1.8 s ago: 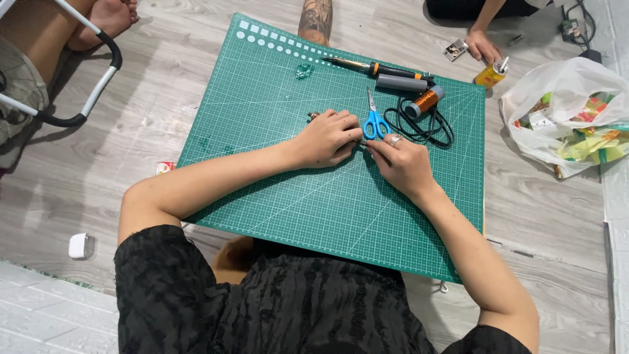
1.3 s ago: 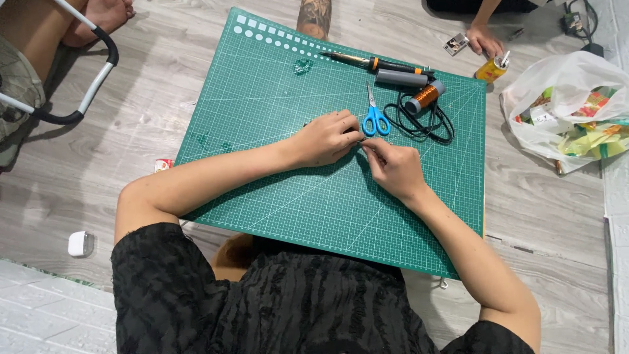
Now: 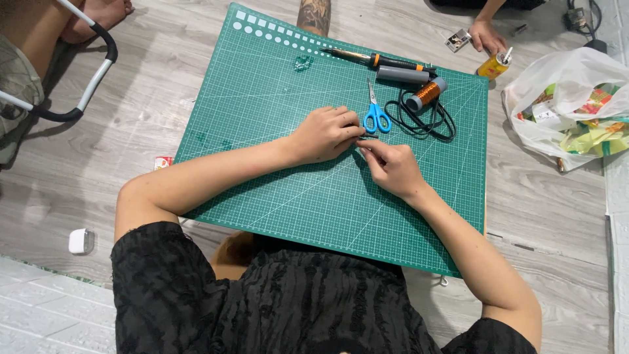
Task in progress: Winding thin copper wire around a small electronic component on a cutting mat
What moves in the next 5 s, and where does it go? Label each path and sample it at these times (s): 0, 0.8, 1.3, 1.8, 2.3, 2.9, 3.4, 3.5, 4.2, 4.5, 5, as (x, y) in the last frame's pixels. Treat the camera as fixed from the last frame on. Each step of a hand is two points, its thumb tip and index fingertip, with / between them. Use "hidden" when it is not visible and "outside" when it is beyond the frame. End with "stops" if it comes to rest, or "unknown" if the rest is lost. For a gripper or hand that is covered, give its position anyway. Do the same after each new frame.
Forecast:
small dark component with copper coil and metal shaft: (354, 137) (353, 131) (357, 123) (361, 141) (361, 145) (362, 132) (362, 152) (361, 149) (363, 129) (369, 151) (363, 157)
left hand: (357, 135)/(356, 134) (354, 136)/(361, 130) (359, 130)/(358, 114) (363, 152)/(369, 133) (363, 157)/(364, 138) (365, 139)/(370, 124) (364, 163)/(374, 144) (364, 158)/(373, 136) (366, 137)/(371, 120) (369, 158)/(379, 142) (366, 170)/(372, 153)
right hand: (368, 148)/(359, 144) (370, 149)/(359, 146) (376, 144)/(360, 138) (383, 139)/(365, 131) (379, 141)/(378, 141) (377, 145)/(371, 143) (386, 140)/(382, 138) (383, 142)/(379, 141) (384, 145)/(371, 139) (385, 149)/(372, 143) (383, 141)/(381, 139)

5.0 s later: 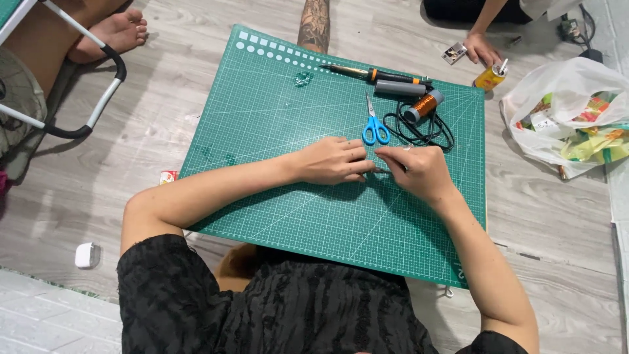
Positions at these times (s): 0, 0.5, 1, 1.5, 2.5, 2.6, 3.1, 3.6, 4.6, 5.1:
small dark component with copper coil and metal shaft: (363, 167) (359, 146) (365, 163) (360, 160) (365, 170) (366, 172) (365, 165) (363, 156) (364, 153) (365, 177)
left hand: (366, 180)/(372, 163) (366, 156)/(364, 135) (368, 172)/(375, 157) (365, 167)/(370, 147) (367, 178)/(369, 166) (367, 179)/(369, 167) (367, 174)/(367, 159) (367, 162)/(364, 147) (367, 159)/(373, 146) (366, 186)/(369, 174)
right hand: (382, 152)/(380, 150) (377, 154)/(373, 156) (386, 158)/(379, 152) (376, 157)/(376, 161) (383, 165)/(377, 164) (382, 163)/(376, 162) (380, 164)/(379, 165) (377, 162)/(377, 163) (380, 160)/(374, 157) (380, 155)/(382, 157)

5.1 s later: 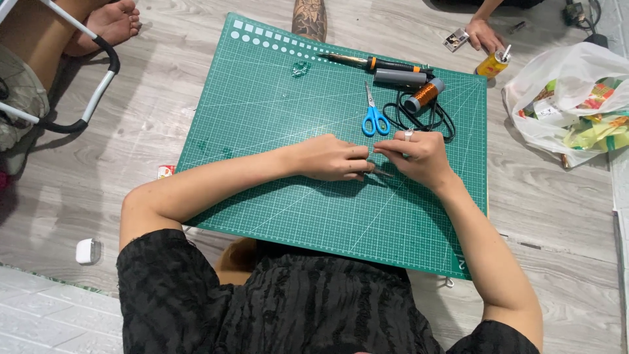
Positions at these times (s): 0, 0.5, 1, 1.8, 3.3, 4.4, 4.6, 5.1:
small dark component with copper coil and metal shaft: (363, 168) (360, 170) (360, 171) (360, 142) (362, 150) (361, 136) (365, 149) (364, 154)
left hand: (364, 178)/(367, 165) (360, 179)/(369, 173) (357, 174)/(365, 177) (365, 149)/(371, 133) (366, 156)/(371, 143) (364, 145)/(369, 121) (368, 156)/(376, 134) (365, 161)/(377, 144)
right hand: (378, 146)/(381, 148) (375, 151)/(363, 149) (372, 151)/(360, 147) (380, 145)/(376, 146) (382, 151)/(369, 145) (377, 149)/(371, 151) (379, 154)/(372, 155) (376, 151)/(374, 147)

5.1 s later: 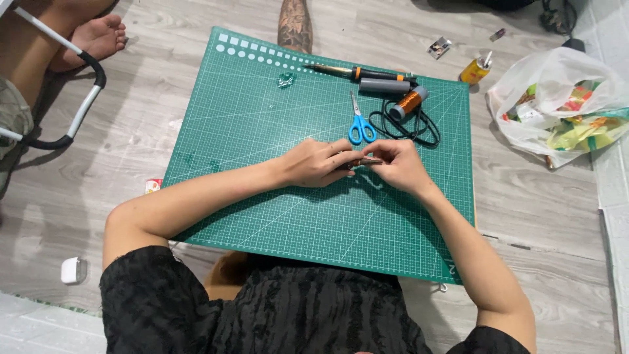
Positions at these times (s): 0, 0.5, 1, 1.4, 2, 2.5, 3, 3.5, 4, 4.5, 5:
left hand: (353, 171)/(363, 153) (355, 174)/(364, 159) (355, 181)/(365, 166) (354, 181)/(365, 166) (354, 180)/(364, 166) (354, 180)/(365, 165) (354, 180)/(365, 165) (354, 180)/(366, 165) (354, 180)/(364, 165) (353, 177)/(358, 158) (355, 172)/(360, 150)

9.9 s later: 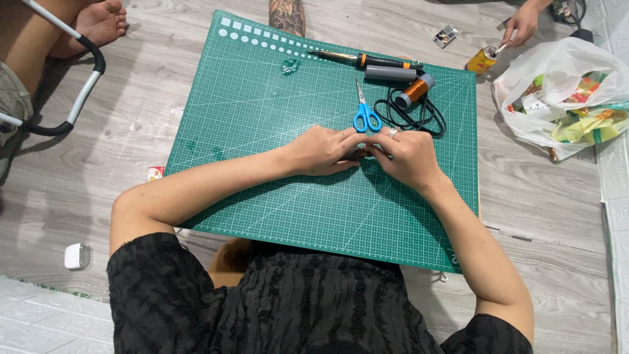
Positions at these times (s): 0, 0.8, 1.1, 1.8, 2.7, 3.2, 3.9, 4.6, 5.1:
small dark component with copper coil and metal shaft: (358, 152) (358, 153) (358, 153) (358, 153) (358, 153) (358, 152) (355, 136) stops
left hand: (356, 161)/(367, 136) (357, 161)/(366, 137) (356, 161)/(366, 137) (357, 160)/(366, 136) (357, 160)/(366, 136) (357, 160)/(367, 135) (357, 143)/(358, 126) stops

